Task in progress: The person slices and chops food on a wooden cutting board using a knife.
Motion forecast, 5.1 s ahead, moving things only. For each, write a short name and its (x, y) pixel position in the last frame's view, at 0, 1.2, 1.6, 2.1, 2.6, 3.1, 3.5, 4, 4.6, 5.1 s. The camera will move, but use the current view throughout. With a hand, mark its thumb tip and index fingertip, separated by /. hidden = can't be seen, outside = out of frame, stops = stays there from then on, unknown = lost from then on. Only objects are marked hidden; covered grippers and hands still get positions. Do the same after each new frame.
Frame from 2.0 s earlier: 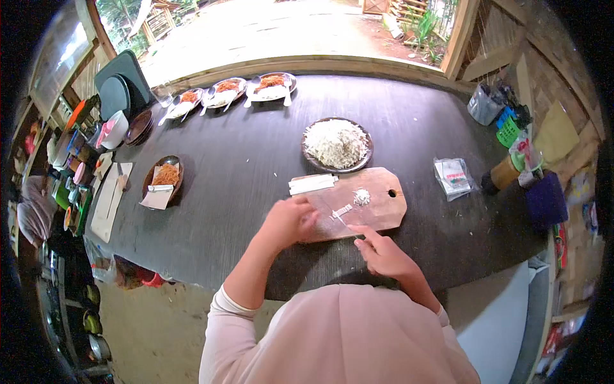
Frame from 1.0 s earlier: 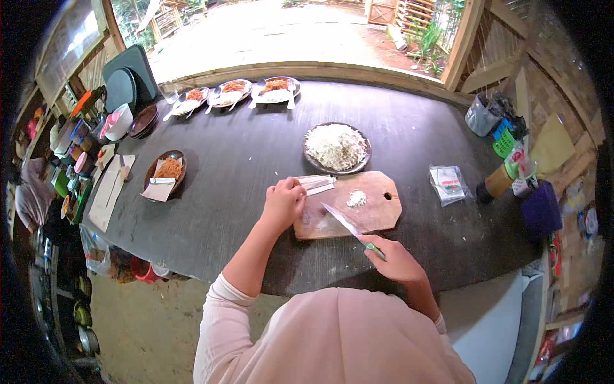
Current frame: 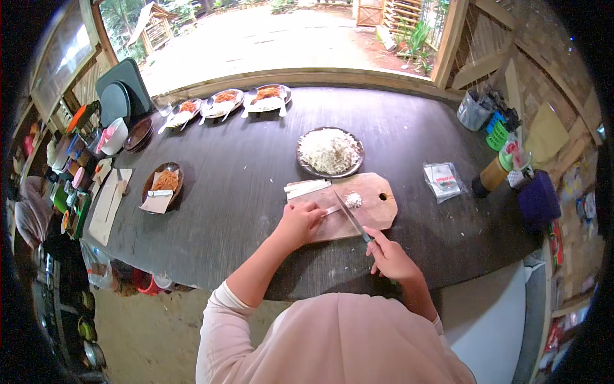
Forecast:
green-handled kitchen knife: (359, 227) (349, 232) (349, 231) (348, 229) (341, 220) (344, 225) (342, 222) stops
left hand: (320, 220)/(325, 213) (323, 238)/(336, 222) (321, 238)/(334, 222) (324, 237)/(335, 221) (327, 239)/(334, 223) (327, 237)/(334, 222) stops
right hand: (370, 244)/(365, 227) (359, 249)/(353, 230) (362, 249)/(353, 230) (358, 245)/(351, 228) (354, 239)/(347, 220) stops

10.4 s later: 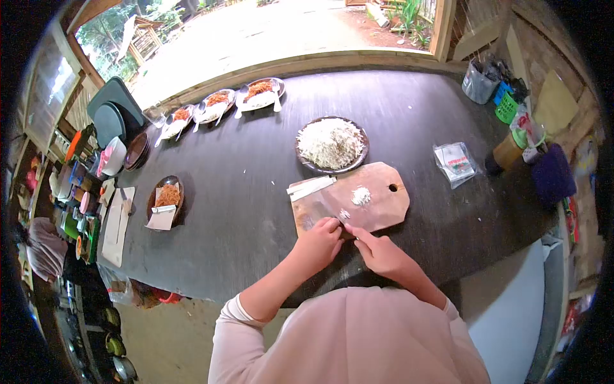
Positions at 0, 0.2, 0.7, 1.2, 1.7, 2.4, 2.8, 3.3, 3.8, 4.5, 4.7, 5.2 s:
left hand: (342, 240)/(339, 229) (343, 241)/(340, 232) (341, 241)/(339, 229) (341, 242)/(338, 233) (341, 241)/(340, 232) (341, 242)/(340, 233) (338, 242)/(338, 231) (335, 243)/(338, 232) (336, 243)/(339, 233) (334, 247)/(338, 235) stops

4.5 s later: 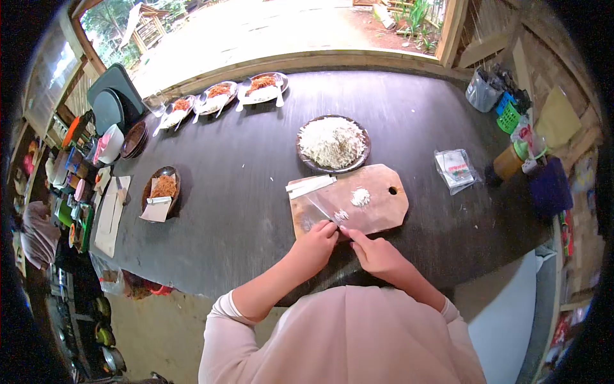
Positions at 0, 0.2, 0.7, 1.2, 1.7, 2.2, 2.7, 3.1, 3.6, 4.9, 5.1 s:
green-handled kitchen knife: (338, 226) (345, 231) (337, 226) (339, 228) (341, 232) (334, 223) (344, 233) (345, 222) (369, 208) (356, 234) (356, 232)
left hand: (331, 247)/(335, 235) (327, 247)/(334, 234) (328, 247)/(334, 234) (324, 247)/(332, 235) (327, 247)/(336, 236) (327, 247)/(336, 236) (328, 246)/(335, 237) (334, 246)/(338, 234) (339, 240)/(342, 223) (324, 229)/(329, 221) (324, 230)/(330, 220)
right hand: (354, 242)/(347, 226) (357, 245)/(348, 228) (354, 247)/(347, 229) (354, 243)/(347, 226) (355, 247)/(347, 230) (352, 243)/(344, 226) (355, 246)/(348, 228) (359, 237)/(351, 219) (382, 228)/(383, 208) (365, 246)/(356, 231) (366, 244)/(357, 229)

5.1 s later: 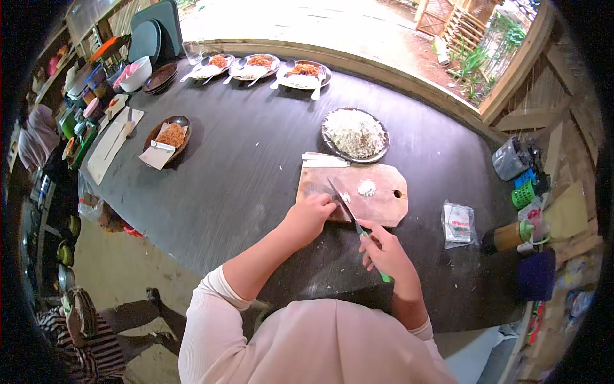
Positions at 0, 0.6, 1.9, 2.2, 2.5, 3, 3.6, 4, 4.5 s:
left hand: (323, 212)/(332, 205) (327, 219)/(338, 210) (331, 225)/(342, 213) (330, 225)/(341, 213) (329, 226)/(341, 213) (332, 226)/(341, 214) stops
right hand: (363, 238)/(358, 221) (366, 238)/(363, 220) (369, 250)/(366, 232) (365, 253)/(363, 235) (368, 254)/(363, 235) (364, 245)/(360, 228) stops

